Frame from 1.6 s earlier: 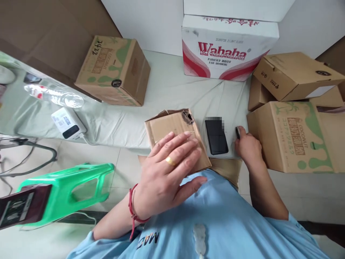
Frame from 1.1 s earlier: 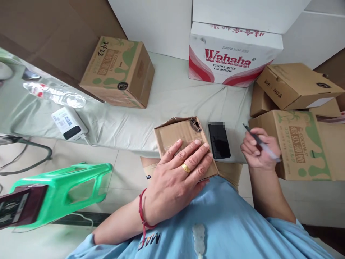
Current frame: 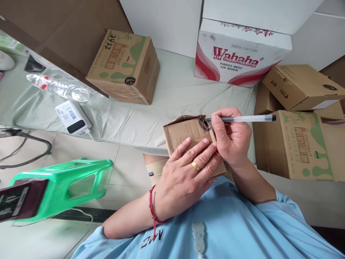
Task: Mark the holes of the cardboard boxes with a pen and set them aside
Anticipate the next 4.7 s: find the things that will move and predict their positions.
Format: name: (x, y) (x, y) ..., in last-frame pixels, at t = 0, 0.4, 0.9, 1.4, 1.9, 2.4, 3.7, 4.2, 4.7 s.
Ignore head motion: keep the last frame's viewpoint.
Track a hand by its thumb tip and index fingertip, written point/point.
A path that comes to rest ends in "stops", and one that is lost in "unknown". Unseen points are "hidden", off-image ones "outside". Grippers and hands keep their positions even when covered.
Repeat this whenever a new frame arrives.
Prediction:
small plain taped cardboard box: (190, 141) (190, 141) (190, 141) (191, 141) (194, 137) (195, 136) (198, 143) (182, 139) (196, 147)
pen with black grip: (241, 119) (237, 118) (241, 120) (256, 136) (244, 139) stops
black smartphone: (224, 139) (224, 139) (224, 139) (224, 139) (224, 139) (223, 133) (250, 137) (221, 149) (248, 131)
left hand: (216, 174)/(221, 155) (216, 174)/(220, 156) (217, 174)/(221, 155) (215, 173)/(221, 155) (218, 171)/(224, 151) (217, 177)/(223, 171) (199, 173)/(203, 160) (203, 175)/(207, 169) (197, 174)/(202, 167)
right hand: (214, 117)/(210, 121) (211, 117)/(208, 121) (215, 120)/(212, 127) (246, 124)/(241, 117) (241, 142)/(242, 131) (218, 144)/(231, 137) (225, 165)/(258, 131) (206, 167)/(236, 137) (225, 147)/(253, 128)

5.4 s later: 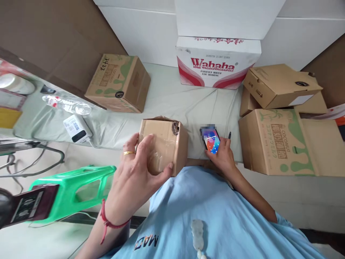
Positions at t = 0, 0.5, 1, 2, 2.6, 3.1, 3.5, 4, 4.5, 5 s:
small plain taped cardboard box: (163, 146) (171, 143) (182, 156) (231, 102) (236, 97) stops
green-printed coconut carton marked 2422: (118, 83) (118, 83) (118, 83) (118, 83) (118, 83) (128, 89) (137, 94) (164, 112) (173, 115) (159, 114)
black smartphone: (211, 140) (209, 140) (210, 139) (210, 139) (206, 142) (207, 141) (205, 143) stops
left hand: (169, 162)/(155, 137) (173, 162)/(163, 134) (163, 186)/(162, 131) (163, 158)/(160, 134) (106, 99)/(76, 93) unknown
right hand: (208, 150)/(217, 139) (206, 151)/(215, 139) (210, 189)/(208, 132) (217, 101)/(218, 91) (201, 150)/(203, 131) (207, 149)/(206, 139) (194, 132)/(194, 124) (194, 126)/(195, 113) (200, 116)/(201, 113) (200, 122)/(202, 125)

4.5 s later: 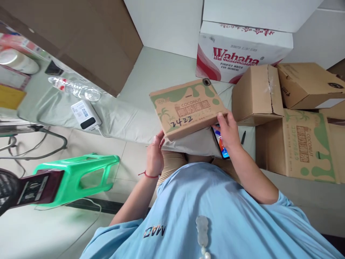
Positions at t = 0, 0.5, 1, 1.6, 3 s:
green-printed coconut carton marked 2422: (188, 109) (177, 106) (169, 116) (172, 112) (196, 114)
left hand: (154, 136)/(165, 130) (182, 161)/(181, 144) (141, 137)/(140, 133) (138, 139)/(142, 138) (169, 164)/(167, 143)
right hand: (221, 112)/(218, 109) (218, 118)/(218, 121) (202, 136)/(200, 122) (186, 170)/(171, 156) (225, 125)/(221, 120)

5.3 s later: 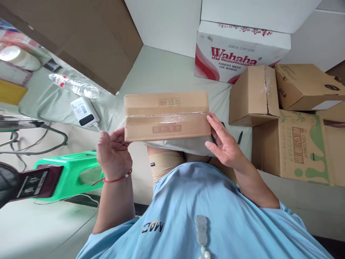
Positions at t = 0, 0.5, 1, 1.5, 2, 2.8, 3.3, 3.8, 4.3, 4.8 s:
green-printed coconut carton marked 2422: (167, 117) (177, 119) (174, 127) (173, 122) (174, 124) (174, 126) stops
pen with black grip: (240, 138) (240, 138) (240, 138) (240, 138) (241, 138) (252, 134) (217, 97) (212, 99) (217, 100) (214, 99)
right hand: (205, 145)/(208, 115) (212, 139)/(215, 113) (216, 142)/(218, 120) (209, 132)/(207, 117) (240, 141)/(247, 134) (241, 126)/(241, 129) (202, 94)/(203, 101) (201, 97)/(201, 102) (206, 98)/(204, 103) (203, 95)/(202, 101)

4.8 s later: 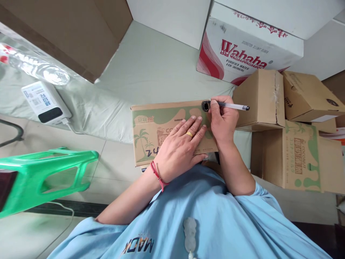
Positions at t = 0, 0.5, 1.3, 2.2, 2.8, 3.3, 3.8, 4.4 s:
green-printed coconut carton marked 2422: (174, 132) (174, 132) (174, 132) (174, 132) (173, 132) (175, 127) (181, 132) (180, 132)
pen with black grip: (229, 106) (233, 107) (234, 108) (238, 111) (241, 155) (246, 149) stops
left hand: (205, 154)/(205, 126) (205, 154)/(206, 126) (205, 154)/(206, 127) (205, 154)/(205, 127) (204, 152)/(203, 127) (174, 150)/(169, 117) (175, 162)/(174, 128) (176, 160)/(175, 128)
right hand: (214, 99)/(210, 104) (220, 102)/(217, 106) (220, 105)/(218, 111) (224, 104)/(220, 108) (243, 154)/(239, 146) (217, 153)/(230, 140) (216, 152)/(229, 142) (220, 150)/(230, 142)

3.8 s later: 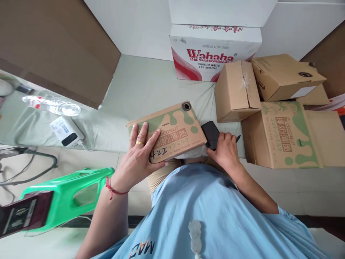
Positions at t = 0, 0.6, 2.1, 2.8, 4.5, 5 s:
green-printed coconut carton marked 2422: (167, 133) (165, 134) (165, 132) (165, 131) hidden (113, 88)
black smartphone: (212, 135) (211, 133) (203, 115) (208, 116) (220, 142) (221, 142)
right hand: (209, 147)/(219, 135) (212, 145)/(219, 135) (194, 133)/(214, 113) (198, 133)/(218, 114) (220, 148)/(223, 137) (233, 145)/(238, 136)

